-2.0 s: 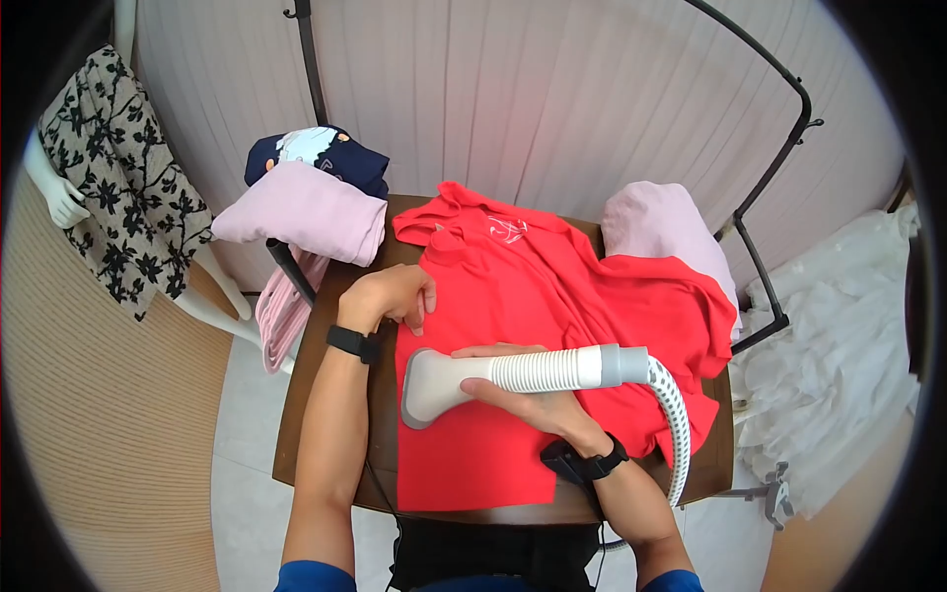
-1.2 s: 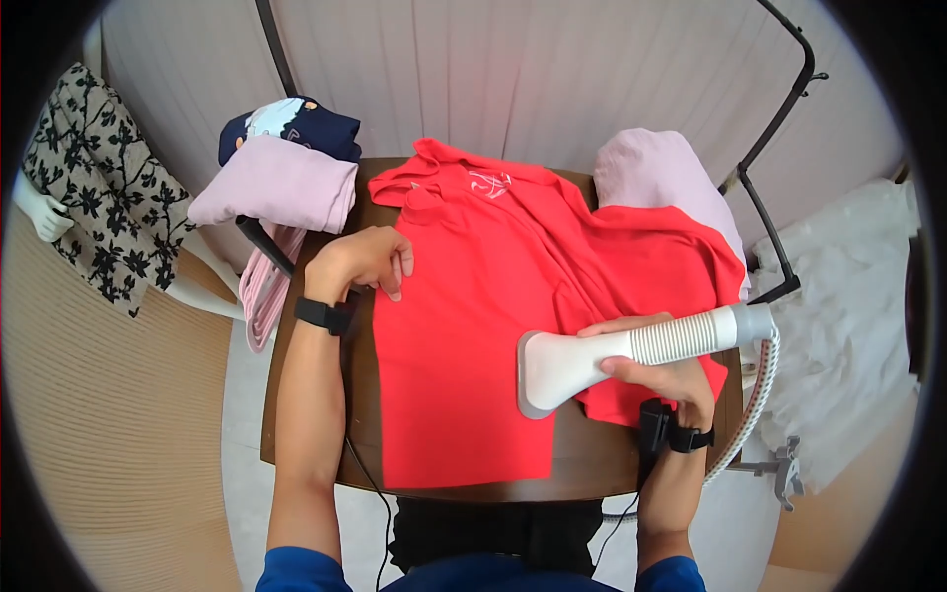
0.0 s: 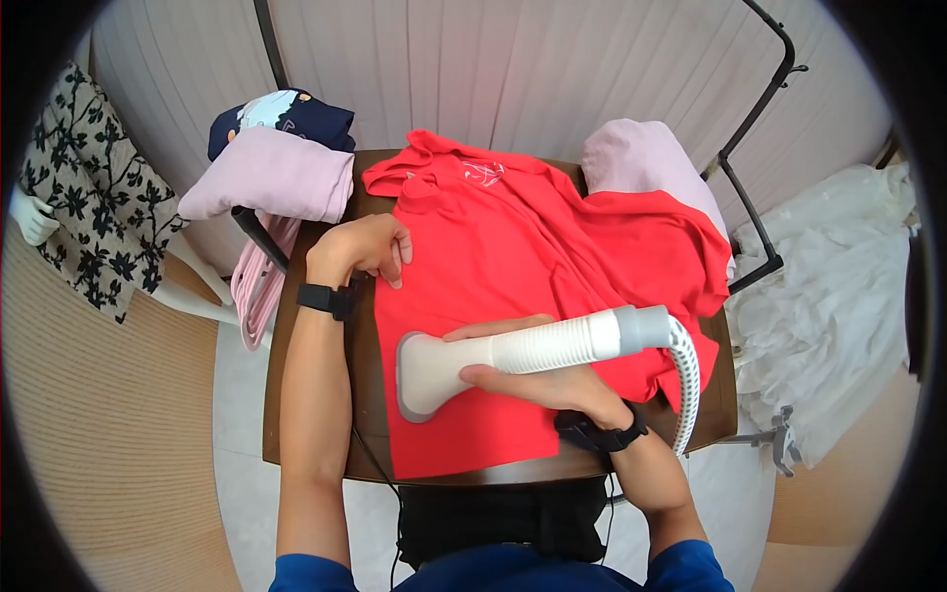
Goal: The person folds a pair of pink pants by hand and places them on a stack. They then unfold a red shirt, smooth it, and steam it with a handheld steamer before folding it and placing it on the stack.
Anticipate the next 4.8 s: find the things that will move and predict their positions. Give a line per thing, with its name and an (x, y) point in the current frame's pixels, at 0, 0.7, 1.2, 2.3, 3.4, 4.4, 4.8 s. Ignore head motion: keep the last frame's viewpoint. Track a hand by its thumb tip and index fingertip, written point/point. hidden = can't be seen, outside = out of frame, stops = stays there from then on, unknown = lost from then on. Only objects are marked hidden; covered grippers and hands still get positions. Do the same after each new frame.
red T-shirt with heart print: (518, 281) (514, 285) (514, 287) (520, 287) (520, 295) (514, 311) (502, 281)
white handheld steamer: (518, 352) (640, 399) (556, 419) (639, 439) (611, 451) (659, 446) (612, 352)
left hand: (390, 282)/(397, 263) (391, 281)/(398, 263) (390, 282)/(397, 263) (390, 281)/(397, 263) (390, 282)/(395, 262) (437, 487)/(429, 388) (349, 264)/(348, 271)
right hand: (465, 380)/(452, 345) (621, 413)/(609, 380) (514, 435)/(507, 393) (621, 456)/(610, 417) (587, 468)/(582, 423) (687, 460)/(658, 413) (586, 356)/(573, 322)

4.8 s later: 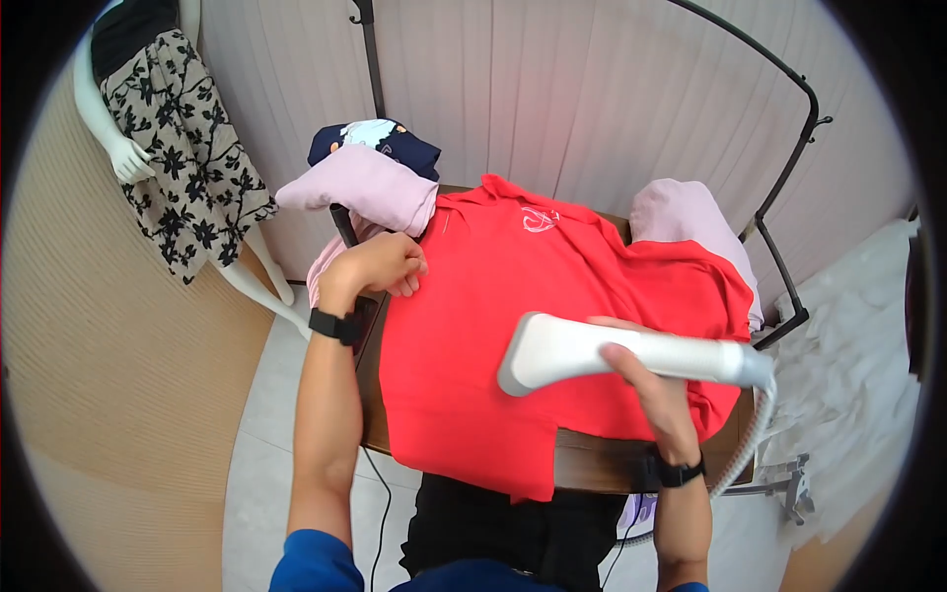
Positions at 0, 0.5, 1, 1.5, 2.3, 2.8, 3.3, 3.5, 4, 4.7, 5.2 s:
red T-shirt with heart print: (547, 303) (551, 282) (552, 303) (548, 318) (562, 319) (545, 357) (547, 325) (545, 326) (534, 337) (546, 330) (549, 329)
white handheld steamer: (629, 352) (499, 306) (535, 318) (653, 348) (491, 284) (551, 295) (655, 328) (653, 326) (524, 262) (555, 267) (653, 294)
left hand: (423, 268)/(420, 276) (396, 283)/(389, 281) (403, 307)/(379, 294) (402, 305)/(381, 292) (404, 248)/(402, 277) (405, 261)/(400, 284) (405, 261)/(399, 285) (402, 257)/(397, 283) (394, 247)/(390, 280) (397, 256)/(383, 269) (397, 255)/(384, 268)
right hand: (606, 350)/(599, 327) (450, 315)/(449, 300) (489, 333)/(480, 314) (629, 356)/(620, 335) (448, 294)/(444, 282) (512, 307)/(503, 294) (635, 330)/(626, 313) (633, 328)/(625, 312) (489, 268)/(486, 259) (522, 272)/(514, 264) (637, 294)/(627, 287)

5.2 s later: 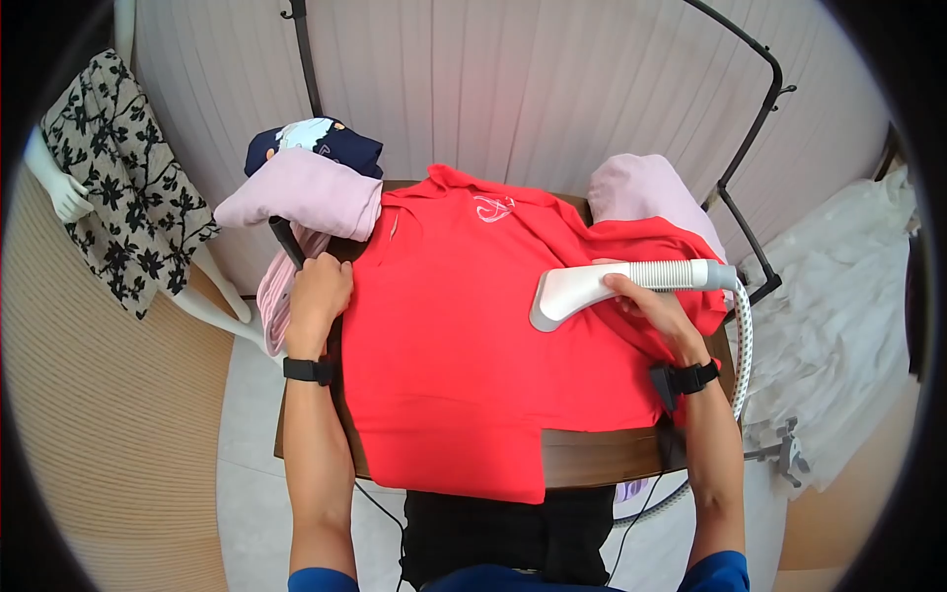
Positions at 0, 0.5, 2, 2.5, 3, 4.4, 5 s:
red T-shirt with heart print: (515, 323) (519, 320) (499, 330) (515, 326) (520, 329) (513, 334) (496, 344)
white handheld steamer: (624, 278) (543, 252) (475, 247) (529, 243) (625, 276) (567, 255) (455, 267)
left hand: (346, 263)/(334, 278) (345, 259)/(339, 285) (370, 276)/(353, 267) (337, 286)/(346, 286) (363, 285)/(357, 274) (392, 252)/(396, 279) (373, 242)/(372, 273)
right hand: (607, 280)/(595, 272) (515, 253)/(509, 241) (436, 253)/(432, 244) (496, 251)/(486, 244) (608, 275)/(598, 263) (535, 257)/(529, 246) (412, 277)/(406, 266)

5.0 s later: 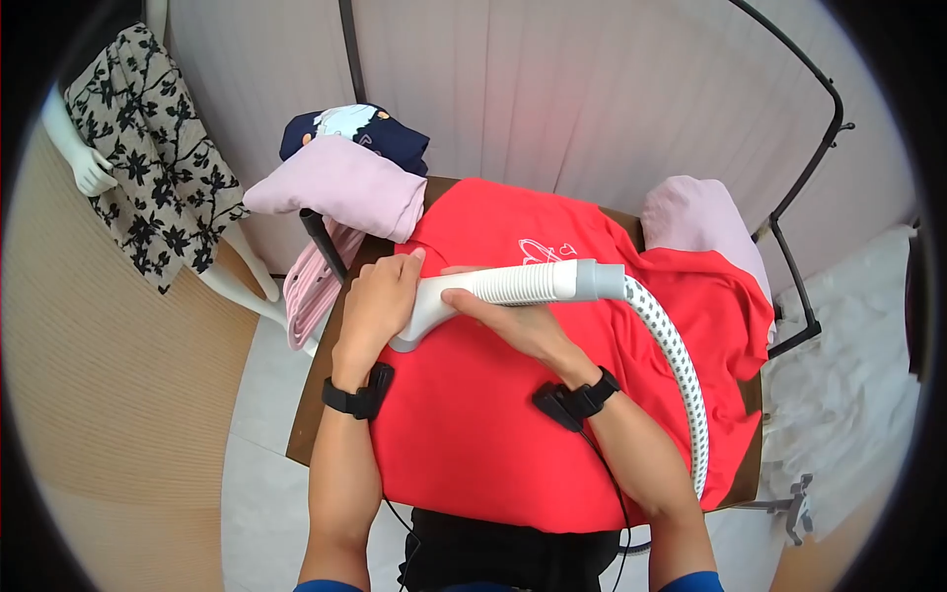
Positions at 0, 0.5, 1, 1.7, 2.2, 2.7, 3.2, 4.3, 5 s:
red T-shirt with heart print: (533, 370) (554, 359) (563, 359) (569, 376) (566, 374) (559, 390) (557, 389) (562, 363) (561, 364)
white handheld steamer: (500, 287) (590, 282) (690, 280) (634, 292) (656, 276) (614, 328) (608, 329) (662, 277) (661, 278)
left hand: (413, 247)/(408, 279) (423, 279)/(404, 306) (426, 284)/(410, 311) (426, 290)/(410, 307) (425, 291)/(409, 307) (428, 292)/(410, 307) (425, 296)/(406, 305) stops
right hand: (452, 295)/(447, 278) (560, 291)/(548, 277) (672, 288)/(658, 274) (601, 308)/(590, 294) (627, 284)/(614, 271) (574, 361)/(556, 331) (569, 364)/(550, 333) (636, 283)/(625, 274) (636, 284)/(626, 273)

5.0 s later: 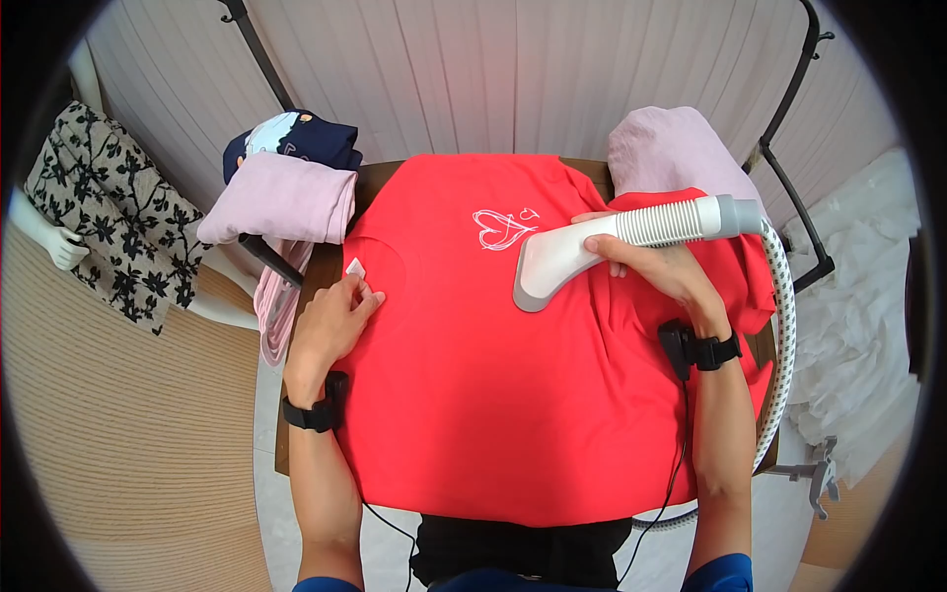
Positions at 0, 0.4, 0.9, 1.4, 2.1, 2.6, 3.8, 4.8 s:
red T-shirt with heart print: (533, 340) (532, 341) (546, 341) (550, 335) (542, 364) (527, 357) (535, 356) (522, 363)
white handheld steamer: (624, 231) (624, 230) (663, 201) (696, 189) (700, 225) (541, 238) (680, 287) (458, 231)
left hand: (379, 295)/(361, 310) (377, 296)/(359, 309) (400, 315)/(380, 307) (575, 458)/(601, 344) (602, 492)/(611, 408) (363, 275)/(355, 291) (353, 291)/(343, 293) (356, 290)/(345, 291)
right hand: (591, 244)/(583, 231) (591, 242)/(583, 231) (627, 197)/(617, 183) (664, 181)/(648, 164) (665, 232)/(653, 188) (493, 252)/(491, 224) (657, 297)/(642, 272) (411, 253)/(411, 241)

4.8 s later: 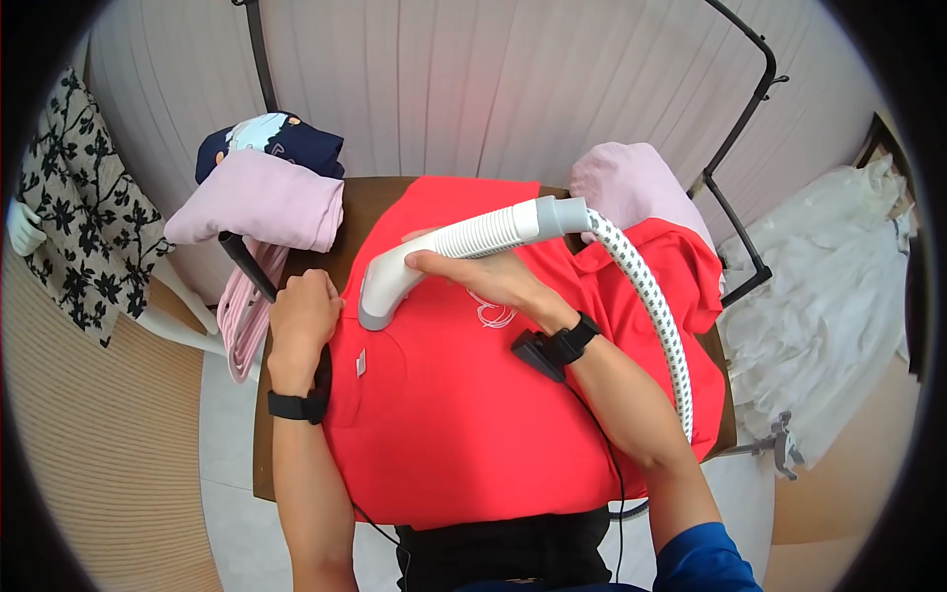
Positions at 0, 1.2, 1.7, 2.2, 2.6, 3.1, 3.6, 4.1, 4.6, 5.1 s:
white handheld steamer: (462, 241) (607, 258) (455, 241) (577, 242) (638, 276) (639, 312) (661, 367) (690, 349) (551, 244) (471, 245)
left hand: (336, 301)/(326, 302) (336, 304)/(324, 304) (335, 305)/(324, 306) (337, 307)/(325, 308) (336, 308)/(325, 309) (329, 312)/(319, 311) (344, 335)/(333, 332) (331, 337)/(319, 334) (384, 324)/(391, 300) (368, 340)/(370, 286)
right hand: (420, 259)/(412, 250) (575, 269)/(564, 252) (410, 258)/(402, 247) (547, 249)/(537, 239) (618, 279)/(605, 270) (646, 315)/(626, 292) (674, 370)/(648, 344) (725, 353)/(689, 323) (519, 246)/(512, 237) (422, 264)/(417, 258)

